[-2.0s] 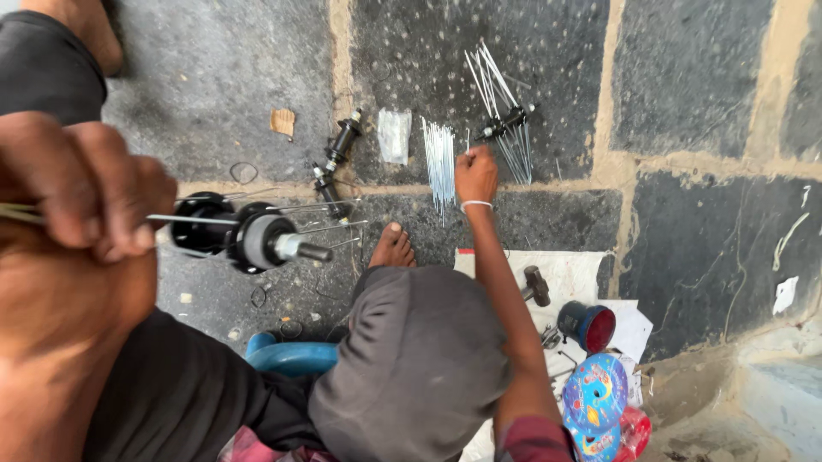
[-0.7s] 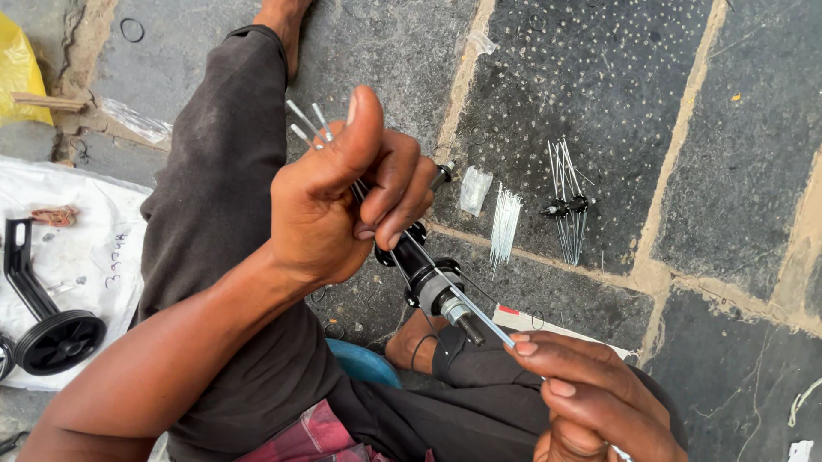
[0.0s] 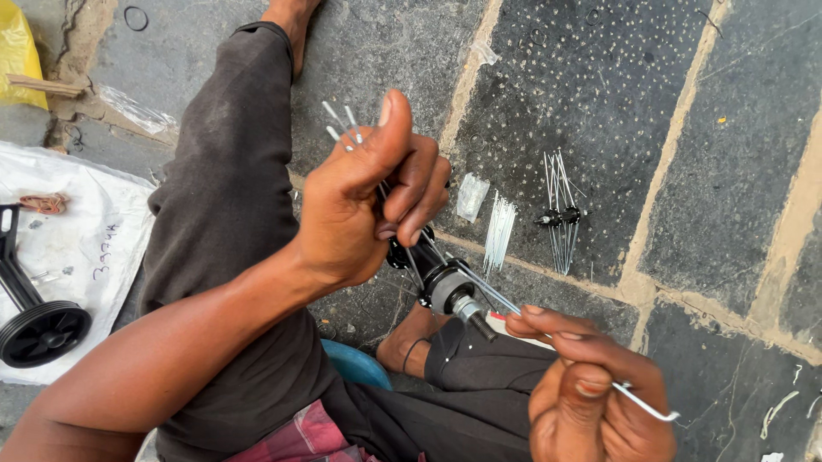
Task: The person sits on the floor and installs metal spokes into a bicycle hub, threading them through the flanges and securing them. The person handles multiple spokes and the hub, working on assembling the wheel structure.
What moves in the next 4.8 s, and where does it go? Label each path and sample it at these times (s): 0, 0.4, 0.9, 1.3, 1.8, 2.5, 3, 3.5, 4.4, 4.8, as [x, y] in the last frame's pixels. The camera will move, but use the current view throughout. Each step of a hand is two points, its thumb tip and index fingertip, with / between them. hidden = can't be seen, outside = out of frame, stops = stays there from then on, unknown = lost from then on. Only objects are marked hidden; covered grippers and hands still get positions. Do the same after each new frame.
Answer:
black bicycle hub with spokes: [430, 267] [429, 265] [432, 277] [433, 281] [432, 282] [436, 286] [438, 306] [492, 345] [468, 190] [491, 256]
few metal spokes: [565, 350] [569, 336] [578, 332] [566, 335] [555, 345] hidden hidden hidden hidden hidden
left hand: [379, 93]/[382, 212] [399, 89]/[399, 206] [406, 97]/[404, 211] [396, 87]/[401, 206] [394, 91]/[398, 206] [395, 89]/[396, 203] [528, 163]/[426, 237] outside/[514, 208] [587, 65]/[524, 85] [587, 122]/[481, 154]
right hand: [590, 362]/[571, 342] [559, 334]/[559, 321] [545, 313]/[581, 310] [527, 314]/[561, 316] [517, 324]/[548, 321] [559, 399]/[625, 299] [536, 232]/[542, 200] [600, 220]/[591, 202] [536, 209]/[484, 243] [563, 213]/[537, 205]

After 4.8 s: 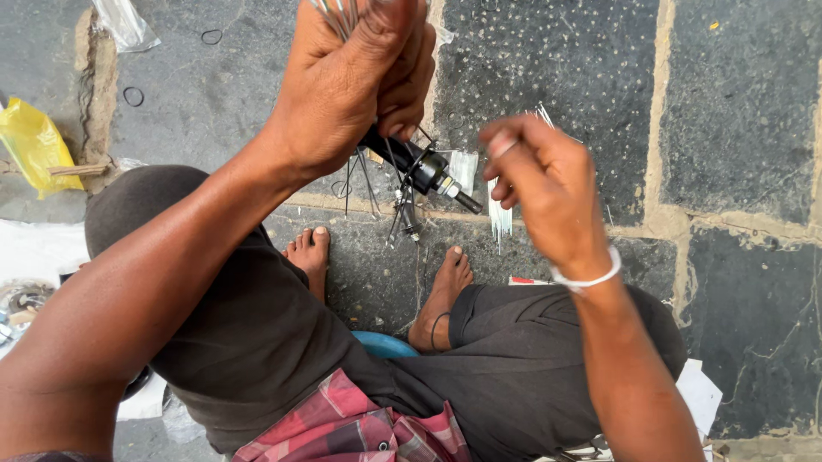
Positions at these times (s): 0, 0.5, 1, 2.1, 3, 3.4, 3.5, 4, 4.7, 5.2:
black bicycle hub with spokes: [401, 155] [402, 168] [392, 159] [377, 134] [391, 149] [400, 135] [392, 134] [408, 124] [396, 130] [391, 129]
left hand: [390, 12]/[376, 87] [448, 41]/[456, 103] outside/[416, 55] outside/[427, 31] [457, 15]/[466, 63] [437, 10]/[435, 44] [429, 10]/[431, 44] [427, 34]/[416, 68] [446, 4]/[439, 50] [443, 17]/[432, 50]
right hand: [495, 140]/[482, 147] [506, 135]/[498, 97] [447, 177]/[432, 159] [408, 186]/[414, 186] [507, 118]/[510, 58] [373, 178]/[379, 171] [377, 178]/[380, 174] [363, 166]/[375, 162] [418, 171]/[410, 64] [462, 137]/[452, 188]

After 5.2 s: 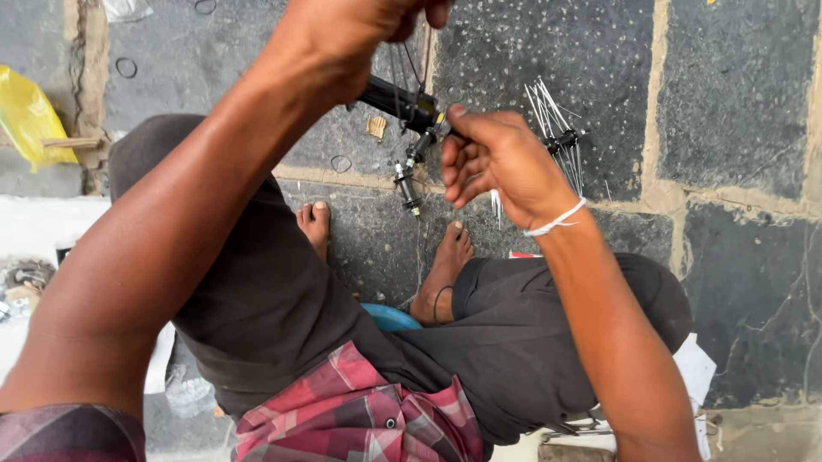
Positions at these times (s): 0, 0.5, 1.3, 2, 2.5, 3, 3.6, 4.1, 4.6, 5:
black bicycle hub with spokes: [388, 99] [391, 100] [397, 103] [374, 118] [358, 105] [374, 146] [616, 275] [575, 142] [565, 108] [508, 203]
right hand: [460, 107]/[450, 161] [460, 122]/[466, 131] [418, 123]/[435, 129] [460, 123]/[468, 115] [407, 179]/[413, 173] [608, 87]/[527, 64] [624, 256]/[514, 119] [694, 382]/[536, 303] [555, 180]/[559, 193] [518, 242]/[525, 234]

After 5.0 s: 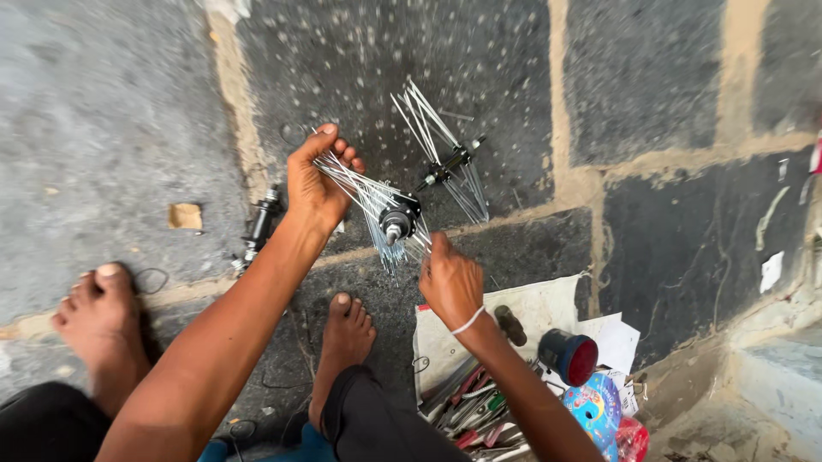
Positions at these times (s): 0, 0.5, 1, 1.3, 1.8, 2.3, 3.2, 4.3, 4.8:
black bicycle hub with spokes: [402, 216] [407, 206] [435, 149] [430, 150] [431, 148] [431, 148] [415, 157] stops
black bicycle hub with spokes: [450, 166] [450, 166] [456, 89] [451, 74] [459, 123] stops
left hand: [331, 129]/[330, 126] [366, 125]/[362, 110] [389, 62]/[388, 52] [382, 68]/[374, 54] [165, 343]/[189, 302] [113, 454]/[137, 404] [109, 451]/[127, 412] [108, 452]/[129, 412] [113, 446]/[128, 410]
right hand: [429, 259]/[435, 244] [436, 244]/[447, 228] [462, 189]/[468, 175] [455, 204]/[470, 167] [365, 323]/[374, 300] [380, 326]/[380, 326] [423, 162]/[419, 164] [457, 175]/[453, 146] [460, 162]/[460, 130]

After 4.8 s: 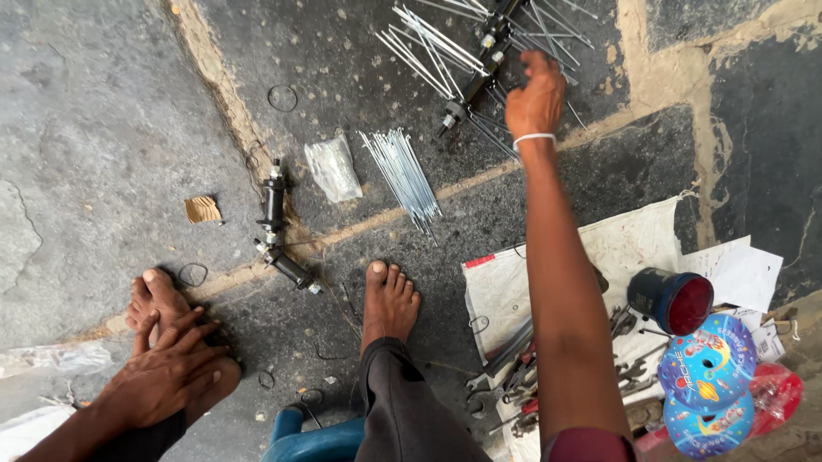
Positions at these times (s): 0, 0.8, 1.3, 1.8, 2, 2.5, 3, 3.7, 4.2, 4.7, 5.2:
bare black bicycle hub: [274, 203] [274, 203] [274, 203] [274, 203] [274, 203] [274, 203] [260, 189] [200, 269] [221, 283] outside outside
bundle of metal spokes: hidden hidden hidden hidden hidden hidden hidden [443, 147] [434, 150] [532, 142] hidden
left hand: [213, 377]/[224, 349] [230, 401]/[237, 359] [212, 395]/[220, 343] [219, 402]/[228, 371] [216, 385]/[223, 356] [240, 252]/[233, 230] [283, 191]/[261, 159] [160, 226]/[193, 227] [198, 245]/[222, 243] outside outside
right hand: [522, 97]/[521, 58] [519, 89]/[512, 55] [475, 54]/[485, 42] [471, 128]/[512, 93] [477, 143]/[518, 103] [438, 165]/[451, 159] [415, 179]/[422, 164] [436, 170]/[438, 168] [437, 175]/[437, 174] [517, 142]/[520, 139] unknown

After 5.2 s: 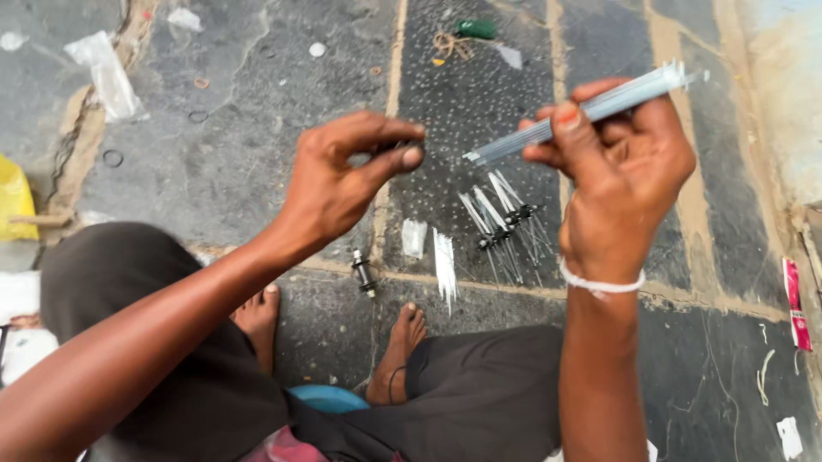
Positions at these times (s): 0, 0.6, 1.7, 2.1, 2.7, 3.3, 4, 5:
bare black bicycle hub: [345, 242] [361, 133] [362, 152] [364, 151] [361, 160] [364, 161] [357, 160] [369, 161]
bundle of metal spokes: [578, 117] [510, 127] [499, 117] [488, 112] [491, 111] [494, 107] [455, 118] [493, 123]
left hand: [417, 157]/[421, 137] [409, 141]/[409, 121] [403, 144]/[409, 130] [411, 154]/[409, 136] [401, 148]/[408, 136] [405, 151]/[413, 141] [404, 156]/[408, 143] [411, 162]/[407, 152]
right hand: [566, 101]/[576, 90] [496, 117]/[510, 108] [479, 105]/[499, 103] [460, 103]/[480, 97] [469, 103]/[488, 91] [474, 106]/[488, 98] [441, 129]/[440, 126] [476, 115]/[494, 107]

